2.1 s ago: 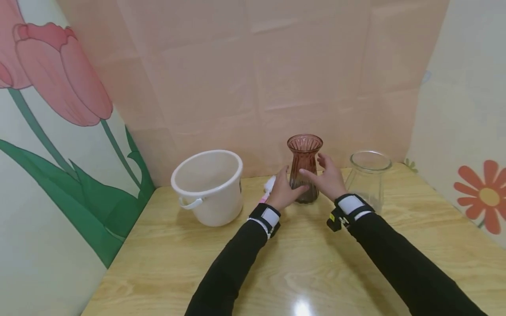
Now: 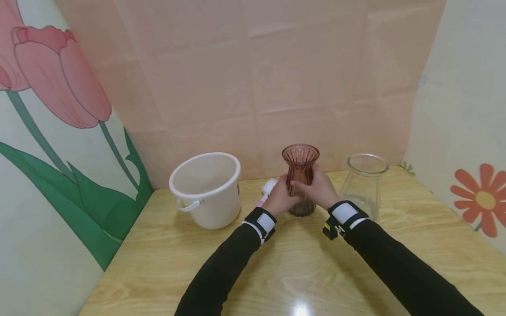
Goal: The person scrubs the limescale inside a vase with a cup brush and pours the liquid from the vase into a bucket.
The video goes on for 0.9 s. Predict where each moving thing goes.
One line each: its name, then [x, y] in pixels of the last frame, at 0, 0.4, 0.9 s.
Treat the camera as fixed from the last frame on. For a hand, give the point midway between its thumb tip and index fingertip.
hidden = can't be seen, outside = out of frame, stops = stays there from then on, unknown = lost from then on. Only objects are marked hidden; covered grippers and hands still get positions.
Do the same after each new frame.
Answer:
ribbed reddish-brown glass vase: [300, 181] [299, 189] [296, 199]
left hand: [313, 183] [312, 193] [308, 202]
right hand: [312, 172] [310, 179] [306, 190]

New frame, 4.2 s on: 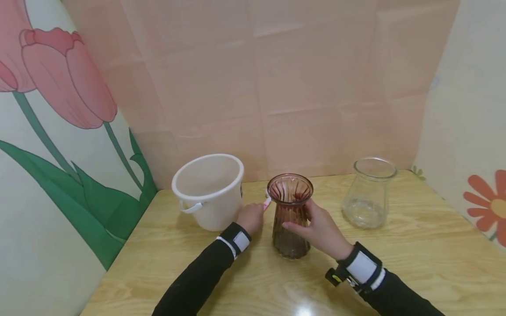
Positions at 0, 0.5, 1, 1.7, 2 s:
pink-handled cup brush with white sponge head: [267, 202] [267, 202] [264, 196] [262, 189] [262, 173]
left hand: [272, 214] [271, 214] [269, 201] [271, 180] [267, 163]

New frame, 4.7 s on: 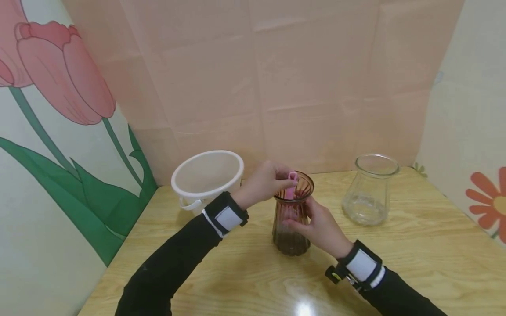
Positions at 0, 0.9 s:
pink-handled cup brush with white sponge head: [290, 201] [291, 213]
left hand: [310, 183] [309, 195]

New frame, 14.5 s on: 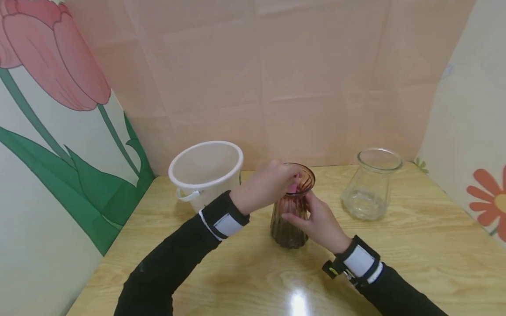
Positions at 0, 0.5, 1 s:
pink-handled cup brush with white sponge head: [291, 198] [289, 185] [288, 175]
left hand: [313, 178] [308, 167] [304, 157]

